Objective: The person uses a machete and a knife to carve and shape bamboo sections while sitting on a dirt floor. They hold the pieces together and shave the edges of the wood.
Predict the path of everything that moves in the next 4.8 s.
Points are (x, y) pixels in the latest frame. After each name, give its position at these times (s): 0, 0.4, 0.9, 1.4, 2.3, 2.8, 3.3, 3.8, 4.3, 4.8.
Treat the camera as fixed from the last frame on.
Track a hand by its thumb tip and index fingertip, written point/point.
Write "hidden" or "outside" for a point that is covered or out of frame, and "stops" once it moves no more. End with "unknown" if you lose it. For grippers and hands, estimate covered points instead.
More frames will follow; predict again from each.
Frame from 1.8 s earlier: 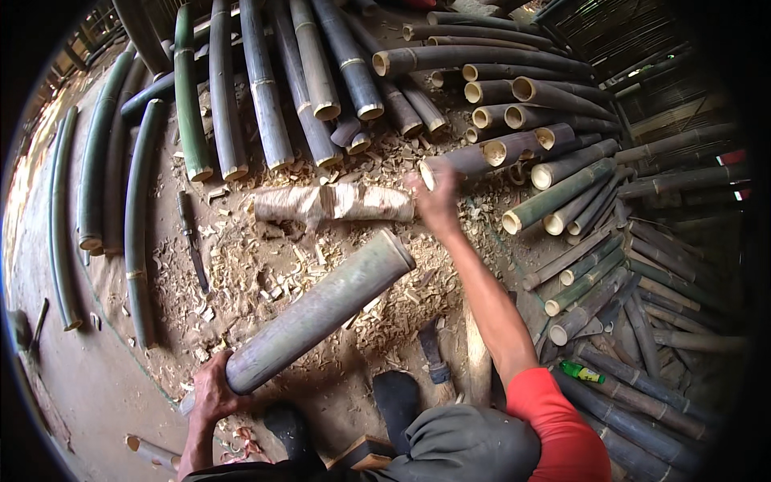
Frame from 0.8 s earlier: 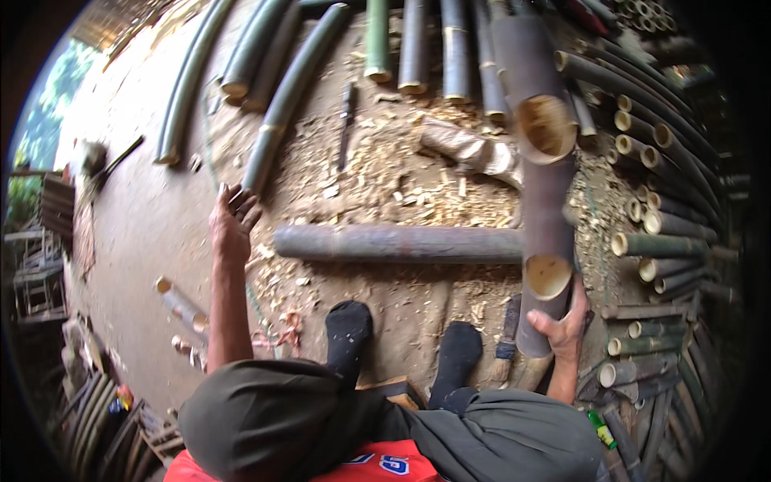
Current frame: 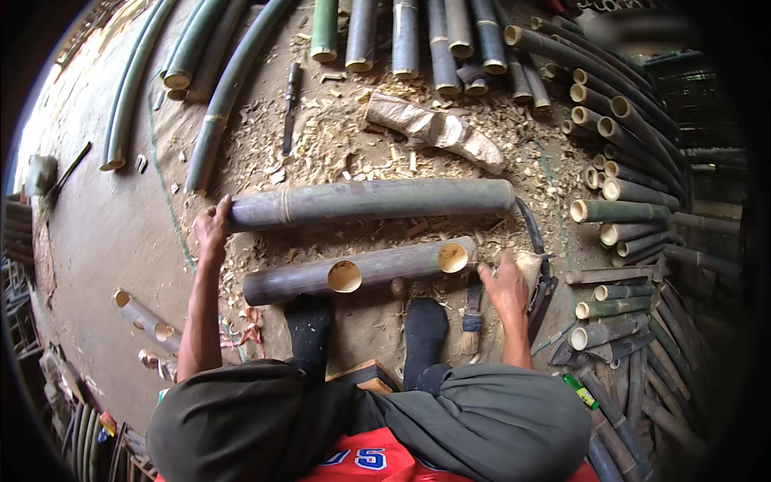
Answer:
dark bamboo section with carved holes: (361, 270) (361, 270) (361, 270) (357, 250) (359, 251) (357, 250) (354, 249) stops
short curved knife with wooden handle: (472, 313) (472, 302) (478, 280) (477, 272) (481, 261) (480, 258) (480, 253) (484, 255) (483, 261) (393, 279)
left hand: (228, 194)/(230, 211) (230, 179)/(228, 198) (233, 178)/(229, 199) (229, 194)/(232, 204) (223, 233)/(231, 230) (235, 236)/(233, 228) (258, 273)/(238, 248) (267, 271)/(219, 252) (347, 259)/(338, 196) (343, 273)/(320, 198)
right hand: (482, 269)/(499, 258) (460, 307)/(482, 293) (459, 266)/(473, 258) (461, 246)/(472, 249) (458, 245)/(471, 247) (457, 240)/(469, 243) (458, 237)/(468, 240) (467, 235)/(476, 236) (490, 226)/(494, 230) (393, 267)/(393, 259)

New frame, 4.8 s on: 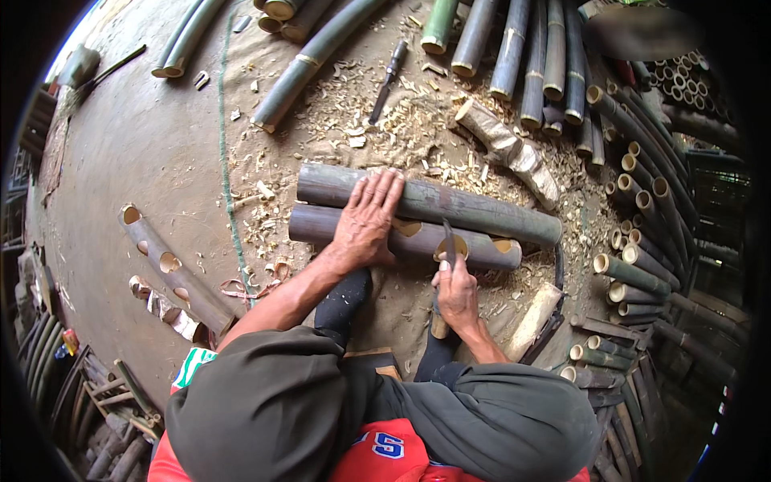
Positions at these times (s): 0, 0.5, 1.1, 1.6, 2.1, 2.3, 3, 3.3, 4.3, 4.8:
short curved knife with wooden handle: (447, 275) (432, 272) (425, 271) (407, 264) (446, 269) (493, 283) (500, 291) (502, 289) (483, 283) (481, 281)
left hand: (391, 255)/(400, 177) (379, 255)/(389, 177) (378, 253)/(385, 176) (375, 255)/(375, 177) (351, 242)/(307, 182) (332, 232)/(272, 195) (405, 260)/(437, 198) (401, 259)/(431, 190) stops
right hand: (444, 264)/(444, 257) (427, 263)/(431, 255) (418, 267)/(421, 265) (400, 257)/(406, 257) (439, 254)/(436, 259) (494, 271)/(491, 263) (506, 284)/(498, 278) (502, 283)/(501, 281) (481, 280)/(481, 281) (479, 274)/(482, 277)

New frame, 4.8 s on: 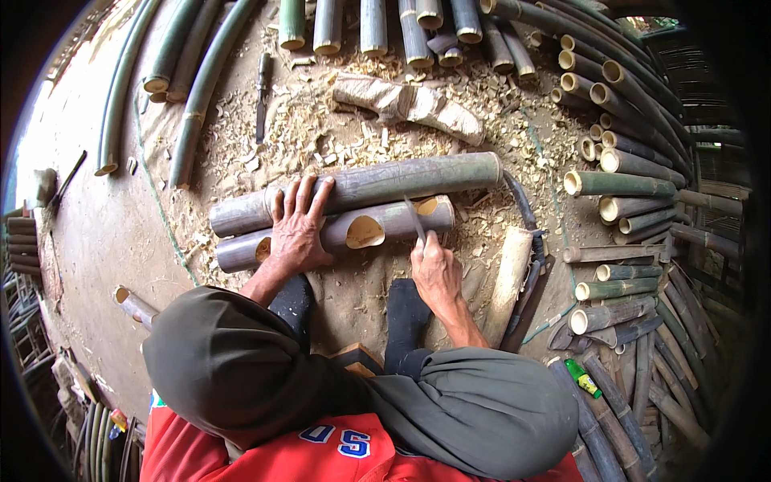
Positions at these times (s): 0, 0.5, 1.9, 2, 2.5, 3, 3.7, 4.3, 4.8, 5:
short curved knife with wooden handle: (424, 248) (472, 246) (482, 237) (481, 236) (480, 232) (515, 225) (432, 246) (403, 249) (403, 257) (380, 250)
left hand: (333, 254)/(326, 179) (247, 199)/(214, 177) (238, 237)/(212, 220) (238, 237)/(212, 220) (257, 239)/(211, 208) (338, 241)/(336, 164) (326, 242)/(326, 166) (317, 246)/(319, 168) stops
right hand: (418, 242)/(425, 243) (448, 243)/(461, 230) (463, 216)/(469, 223) (463, 217)/(470, 223) (461, 215)/(467, 222) (479, 199)/(492, 199) (422, 237)/(422, 227) (394, 247)/(401, 243) (392, 247)/(400, 246) (372, 251)/(379, 247)

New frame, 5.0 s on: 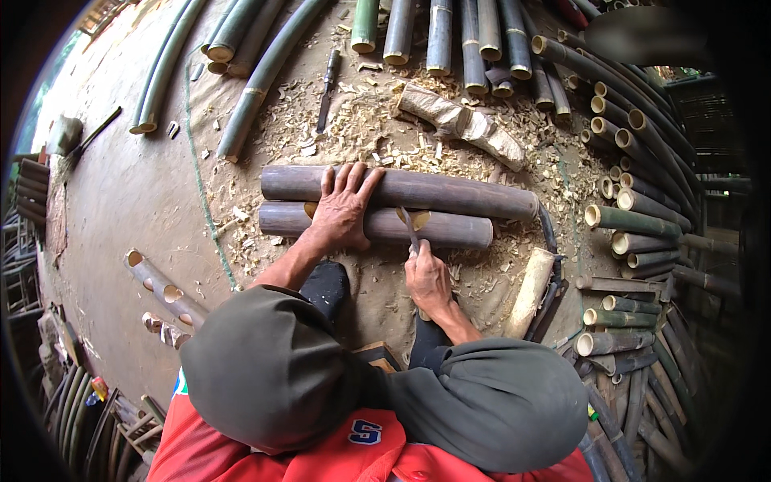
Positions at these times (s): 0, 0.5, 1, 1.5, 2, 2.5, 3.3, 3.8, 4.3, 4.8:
plain grey-green bamboo section: (401, 189) (401, 189) (401, 189) (401, 189) (401, 189) (403, 190) (373, 249) (305, 197) (304, 210) (306, 208)
dark bamboo section with carved holes: (377, 225) (377, 225) (375, 240) (389, 228) (513, 174) (617, 295) (627, 283) stops
short curved knife with wooden handle: (417, 255) (413, 248) (434, 270) (454, 291) (473, 311) stops
long machete with black handle: (551, 243) (551, 243) (551, 243) (551, 243) (551, 243) (551, 243) (551, 243) (551, 243) (550, 254) (569, 234)
pale notched wooden block: (464, 124) (464, 124) (464, 124) (464, 124) (464, 124) (464, 124) (459, 128) (422, 197) (404, 214) (404, 214)
left hand: (362, 240)/(379, 169) (362, 241)/(379, 169) (368, 261)/(378, 211) (357, 230)/(373, 211) (465, 185)/(529, 173) (377, 212)/(389, 167) (374, 264)/(381, 224) (280, 209)/(290, 173) (289, 234)/(297, 193) (334, 241)/(330, 194)
right hand: (413, 254)/(420, 251) (406, 248)/(414, 247) (475, 293)/(491, 282) (466, 278)/(493, 246) (498, 286)/(533, 263) (602, 289)/(601, 308) (507, 180)/(519, 141) (399, 269)/(442, 235) (546, 271)/(555, 267) (564, 253)/(579, 242)

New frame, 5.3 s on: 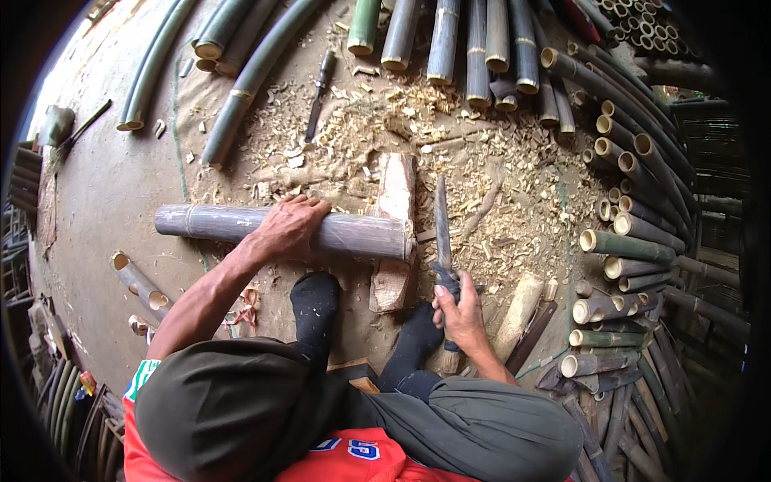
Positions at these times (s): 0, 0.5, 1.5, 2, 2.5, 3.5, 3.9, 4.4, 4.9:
long machete with black handle: (443, 251) (407, 222) (414, 224) (405, 220) (404, 209) (419, 221) (409, 218) (409, 206) (421, 221)
left hand: (325, 256)/(323, 213) (324, 256)/(318, 216) (323, 254)/(318, 216) (323, 252)/(320, 208) (322, 246)/(317, 209) (305, 257)/(299, 217) (303, 250)/(299, 215) (307, 253)/(299, 215) (315, 254)/(299, 215)
right hand: (438, 287)/(448, 274) (416, 263)/(430, 247) (422, 262)/(435, 252) (421, 262)/(434, 249) (422, 261)/(436, 238) (435, 271)/(453, 254) (423, 264)/(439, 257) stops

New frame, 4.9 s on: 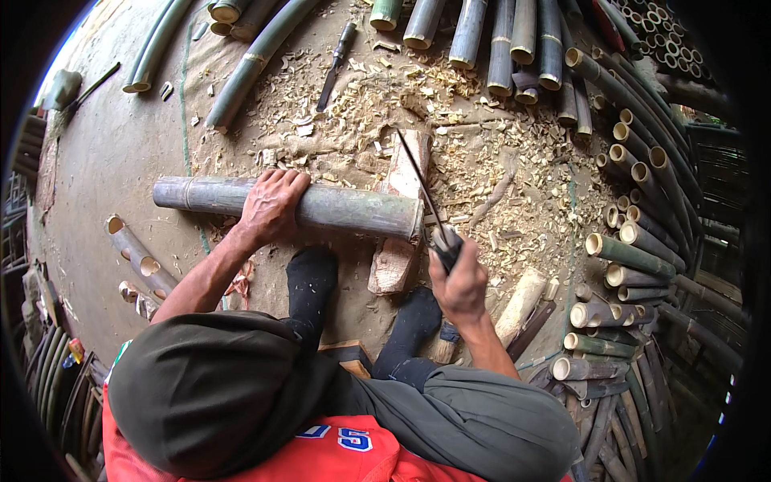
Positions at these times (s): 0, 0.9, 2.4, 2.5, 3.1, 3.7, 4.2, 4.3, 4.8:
long machete with black handle: (429, 202) (424, 202) (427, 211) (414, 196) (417, 182) (417, 190) (411, 185) (422, 171) (447, 195)
left hand: (315, 229)/(302, 186) (313, 225)/(302, 182) (309, 236)/(300, 196) (309, 235)/(301, 195) (309, 239)/(300, 196) (315, 233)/(301, 193) (312, 234)/(299, 194) (314, 230)/(298, 190) (303, 216)/(297, 186)

